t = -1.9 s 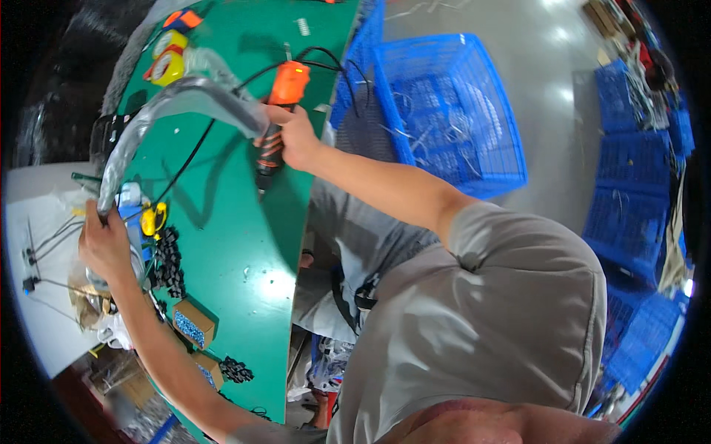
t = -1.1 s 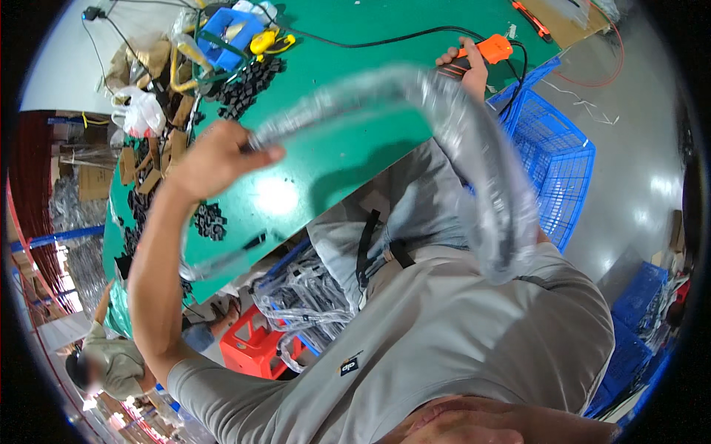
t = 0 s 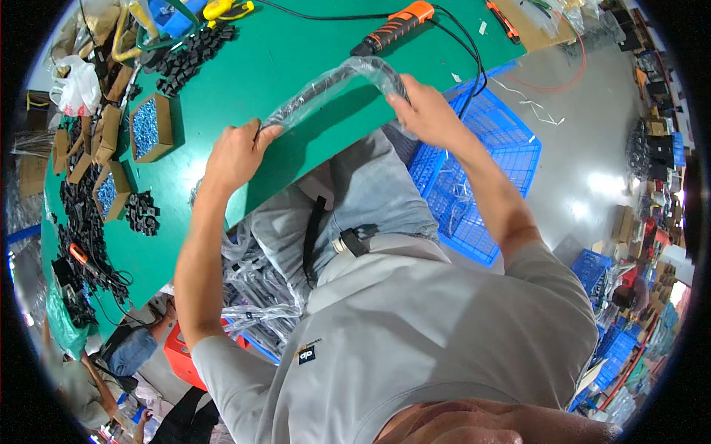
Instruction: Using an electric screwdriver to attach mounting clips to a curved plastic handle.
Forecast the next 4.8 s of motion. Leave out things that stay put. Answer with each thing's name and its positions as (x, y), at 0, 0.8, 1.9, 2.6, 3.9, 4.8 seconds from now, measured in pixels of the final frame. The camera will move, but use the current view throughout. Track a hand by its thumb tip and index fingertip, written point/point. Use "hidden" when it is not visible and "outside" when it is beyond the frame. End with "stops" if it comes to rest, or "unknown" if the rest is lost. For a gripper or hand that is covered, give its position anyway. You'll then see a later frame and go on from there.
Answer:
curved handle in plastic wrap: (314, 92) (294, 125) (304, 130) (311, 122) (284, 134) (284, 134)
orange and black electric screwdriver: (394, 29) (394, 29) (394, 29) (402, 23) (391, 11) (404, 14)
left hand: (279, 128)/(253, 143) (210, 202)/(201, 193) (261, 250)/(256, 239) (265, 221)/(257, 209) (237, 267)/(237, 268) (154, 122)/(149, 119)
right hand: (388, 96)/(389, 84) (382, 77)/(370, 67) (380, 64)/(380, 55) (400, 5)/(408, 11) (361, 19)/outside (378, 16)/outside

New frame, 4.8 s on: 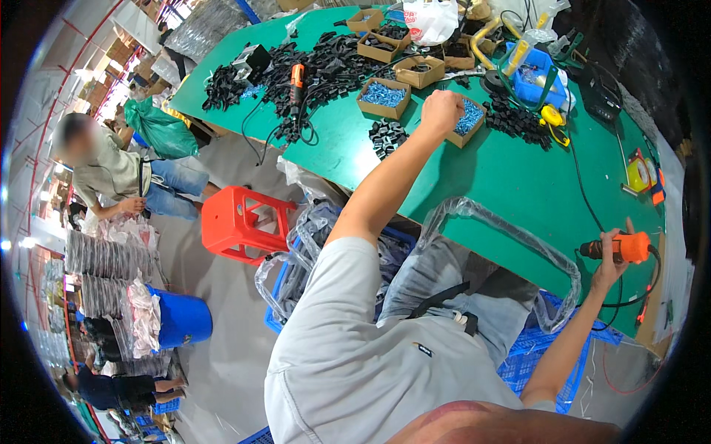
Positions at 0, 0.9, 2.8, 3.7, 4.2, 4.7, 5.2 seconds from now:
curved handle in plastic wrap: (513, 230) (513, 230) (474, 210) (474, 214) (479, 214) (517, 231) (517, 231)
orange and black electric screwdriver: (617, 249) (610, 286) (601, 264) (579, 228) (584, 229) (601, 307) (606, 320)
left hand: (462, 115)/(462, 110) (521, 264)/(532, 245) (517, 243)/(523, 228) (518, 244)/(525, 230) (520, 244)/(527, 230) (445, 146)/(443, 135) (447, 114)/(445, 106)
right hand: (608, 235)/(626, 222) (614, 298)/(637, 267) (591, 250)/(613, 236) (543, 217)/(560, 202) (557, 224)/(570, 205) (605, 309)/(624, 291) (606, 323)/(625, 308)

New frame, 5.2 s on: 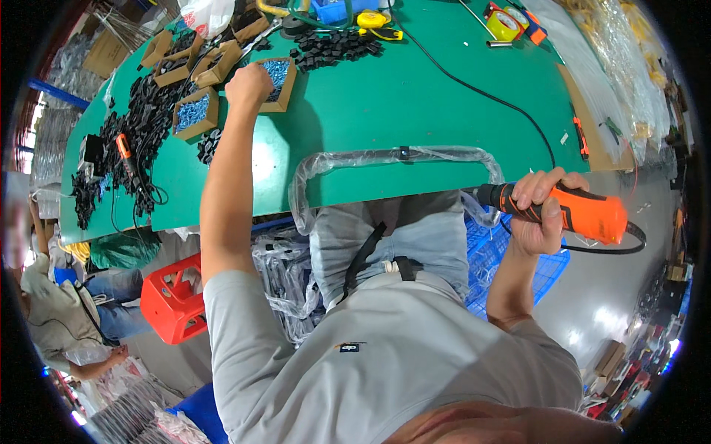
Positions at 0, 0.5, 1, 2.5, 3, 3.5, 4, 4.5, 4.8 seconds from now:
curved handle in plastic wrap: (394, 154) (394, 154) (394, 154) (394, 154) (394, 154) (394, 154) (393, 150) (412, 150) (406, 150)
orange and black electric screwdriver: (553, 206) (566, 206) (573, 210) (566, 205) (571, 209) (593, 247) (595, 257) (593, 253) (587, 248)
black mounting clip: hidden hidden hidden hidden (327, 78) (482, 188) (487, 203) (491, 217) (488, 219)
small blue screw: hidden hidden (422, 180) (467, 191) (480, 189) (534, 203) (543, 212) (553, 217) hidden
left hand: (268, 84)/(263, 78) (256, 84)/(252, 84) (418, 184)/(420, 173) (338, 62)/(329, 58) (338, 81)/(332, 72) (477, 193)/(492, 182) (459, 234)/(469, 235) (483, 224)/(506, 213) (479, 225)/(495, 215)
right hand: (555, 205)/(570, 177) (523, 203)/(548, 169) (579, 217)/(595, 177) (588, 202)/(591, 179) (591, 211)/(596, 185) (609, 252)/(620, 230) (608, 254)/(617, 237) (588, 248)/(602, 226) (574, 241)/(589, 223)

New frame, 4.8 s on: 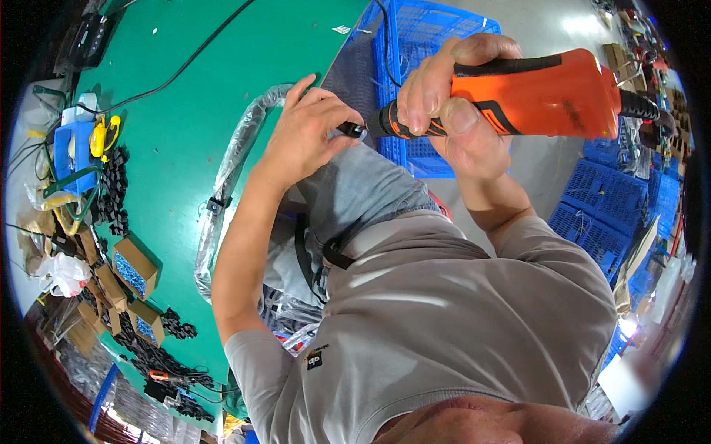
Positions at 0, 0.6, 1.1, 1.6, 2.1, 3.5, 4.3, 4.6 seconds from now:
orange and black electric screwdriver: (500, 100) (473, 119) (450, 144) (439, 173) (478, 129) (417, 147) (308, 323) (292, 283)
black mounting clip: (351, 130) (345, 127) (346, 128) (350, 126) (352, 114) hidden hidden hidden
left hand: (351, 145)/(353, 119) (347, 141)/(352, 117) (344, 136)/(350, 120) (341, 136)/(352, 119) (354, 131)/(358, 109) (129, 261)/(127, 263) (266, 238)/(232, 243) (274, 227)/(244, 219)
right hand: (457, 117)/(460, 42) (404, 139)/(427, 77) (381, 169)/(394, 123) (377, 194)/(376, 167) (465, 174)/(454, 119) (448, 147)/(409, 67) (416, 363)/(259, 377) (376, 320)/(249, 256)

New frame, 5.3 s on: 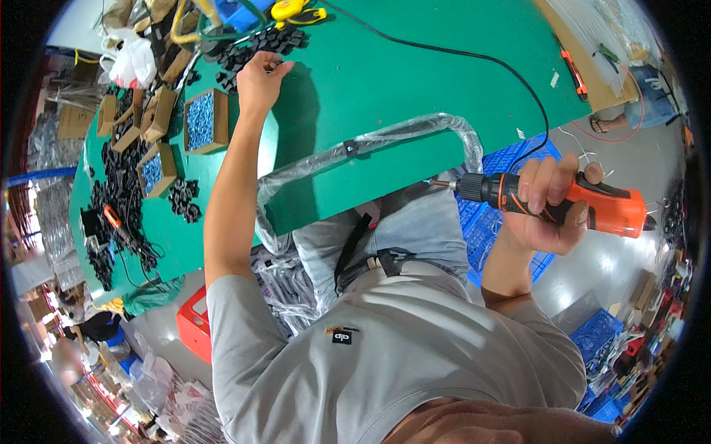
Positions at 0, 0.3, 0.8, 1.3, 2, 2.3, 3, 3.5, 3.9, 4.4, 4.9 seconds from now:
curved handle in plastic wrap: (347, 150) (347, 150) (347, 150) (347, 150) (340, 145) (342, 142) (346, 141) (353, 134) (342, 145) (337, 143) (341, 137)
orange and black electric screwdriver: (555, 200) (552, 205) (521, 214) (384, 266) (283, 308) (271, 304) (277, 309) (280, 313) (244, 314) (465, 15) (492, 32)
black mounting clip: (272, 67) (238, 151) (234, 201) (268, 243) (287, 239) (290, 237) (290, 233) (280, 237) (273, 240) (265, 243) (265, 242)
small blue screw: (429, 181) (410, 198) (350, 236) (259, 290) (215, 308) hidden hidden hidden hidden hidden hidden
left hand: (284, 66)/(270, 61) (235, 149)/(236, 143) (238, 201)/(218, 194) (274, 239)/(256, 236) (297, 234)/(276, 239) (299, 236)/(278, 238) (297, 230)/(285, 240) (311, 238)/(295, 236) (278, 257)/(277, 238) (271, 231)/(266, 245) (271, 228)/(266, 242)
right hand: (587, 213)/(596, 166) (585, 227)/(591, 173) (540, 275)/(546, 199) (339, 368)/(304, 291) (250, 339)/(225, 309) (244, 319)/(221, 301) (253, 314)/(228, 307) (261, 321)/(240, 314) (256, 315)/(229, 299) (437, 17)/(451, 14) (445, 49)/(444, 27)

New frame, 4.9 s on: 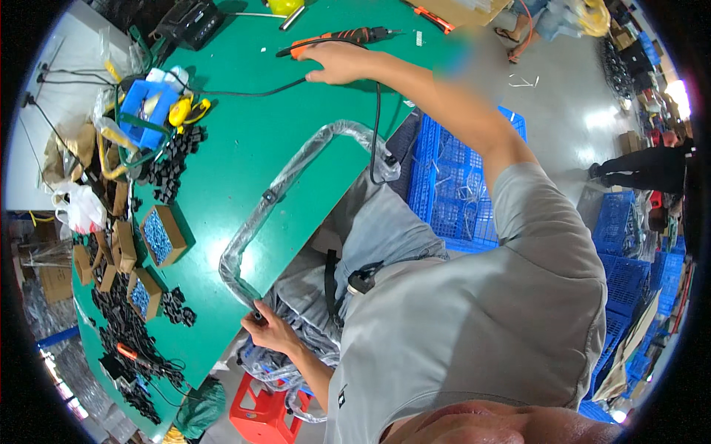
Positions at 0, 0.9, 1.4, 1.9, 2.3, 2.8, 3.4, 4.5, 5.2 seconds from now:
curved handle in plastic wrap: (267, 201) (252, 216) (185, 361) (279, 427) (299, 405) hidden hidden hidden hidden
orange and black electric screwdriver: (337, 40) (343, 55) stops
black mounting clip: (269, 196) (259, 206) (178, 342) hidden hidden hidden hidden hidden hidden
black mounting clip: (390, 161) (383, 148) hidden hidden hidden hidden hidden hidden hidden
black mounting clip: (258, 316) (244, 333) hidden hidden hidden hidden hidden hidden hidden
left hand: (256, 303)/(260, 317) (235, 320)/(241, 322) (233, 414)/(239, 407) (355, 424)/(356, 421) (372, 385)/(377, 372) (322, 342)/(331, 348) (297, 206)/(286, 196) (386, 210)/(387, 204) (369, 142)/(367, 139)
right hand: (309, 80)/(299, 62) (421, 121)/(420, 113) (342, 111)/(340, 111) (287, 114)/(288, 114) (287, 112)/(285, 111) (283, 199)/(277, 191) (365, 144)/(370, 101) (319, 104)/(323, 84) (317, 121)/(324, 102)

